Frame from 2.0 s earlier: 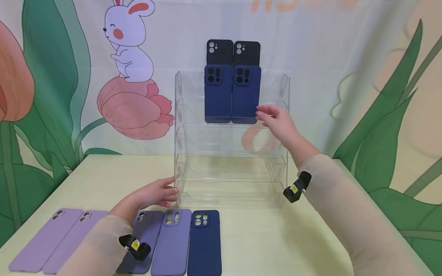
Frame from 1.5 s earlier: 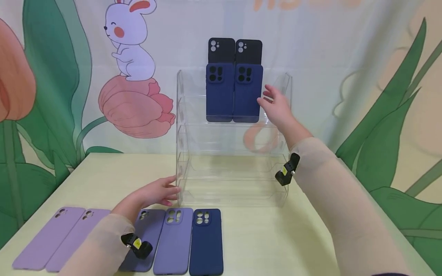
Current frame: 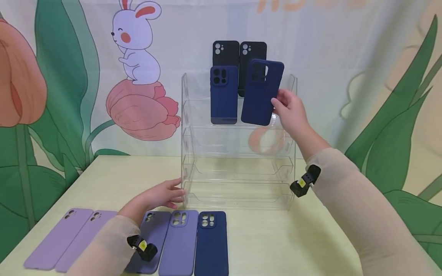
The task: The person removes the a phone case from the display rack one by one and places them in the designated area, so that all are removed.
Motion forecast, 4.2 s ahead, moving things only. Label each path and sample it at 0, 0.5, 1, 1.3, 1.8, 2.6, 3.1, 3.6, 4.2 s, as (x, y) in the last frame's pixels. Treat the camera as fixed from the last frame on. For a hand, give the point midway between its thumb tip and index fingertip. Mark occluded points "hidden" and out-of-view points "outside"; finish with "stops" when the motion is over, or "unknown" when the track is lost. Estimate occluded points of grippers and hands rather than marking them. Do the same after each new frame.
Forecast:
navy blue phone case: (262, 92) (262, 108) (262, 125) (260, 140) (257, 160) (253, 191) (251, 208) (251, 220) (250, 238)
right hand: (268, 98) (268, 114) (268, 128) (267, 141) (264, 159) (261, 187) (259, 200) (258, 211) (257, 228)

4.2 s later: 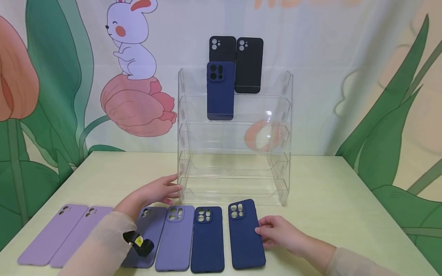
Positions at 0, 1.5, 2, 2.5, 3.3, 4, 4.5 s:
navy blue phone case: (246, 233) (240, 239) stops
navy blue phone case: (221, 90) (221, 90) (221, 90) (221, 90) (218, 89) (225, 105) (241, 142)
right hand: (252, 223) (243, 196) (243, 153) (236, 110) (229, 99) (234, 116) (248, 148)

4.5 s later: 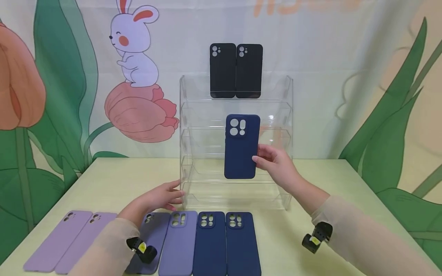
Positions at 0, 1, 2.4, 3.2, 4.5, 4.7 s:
navy blue phone case: (242, 146) (266, 192) (277, 236) (276, 243) stops
right hand: (250, 152) (273, 192) (284, 231) (279, 232) (265, 163) (264, 145)

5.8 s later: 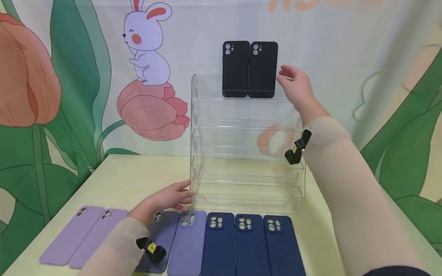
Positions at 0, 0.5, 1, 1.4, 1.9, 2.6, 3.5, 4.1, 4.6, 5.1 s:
black phone case: (263, 70) (263, 70) (266, 62) (275, 60) (272, 91) (281, 128) (291, 181) (303, 208) (319, 232) (323, 247)
right hand: (275, 76) (271, 76) (273, 72) (280, 72) (278, 101) (284, 133) (295, 180) (307, 202) (322, 226) (325, 237)

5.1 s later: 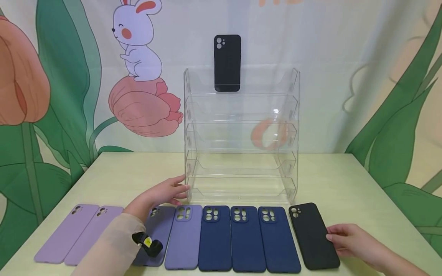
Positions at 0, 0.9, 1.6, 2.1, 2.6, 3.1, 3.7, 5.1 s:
black phone case: (227, 63) (227, 63) (227, 63) (227, 63) (227, 63) (227, 63) (228, 63) (244, 85)
right hand: (317, 227) (311, 230) (297, 189) (273, 141) (257, 108) (248, 80) (238, 75) (250, 100)

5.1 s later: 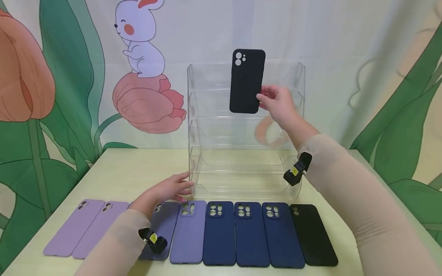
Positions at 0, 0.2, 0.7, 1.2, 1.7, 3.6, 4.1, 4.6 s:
black phone case: (247, 81) (250, 95) (255, 116) (268, 142) (289, 160) hidden (345, 236) (344, 236)
right hand: (254, 97) (257, 108) (262, 128) (276, 150) (296, 165) unknown

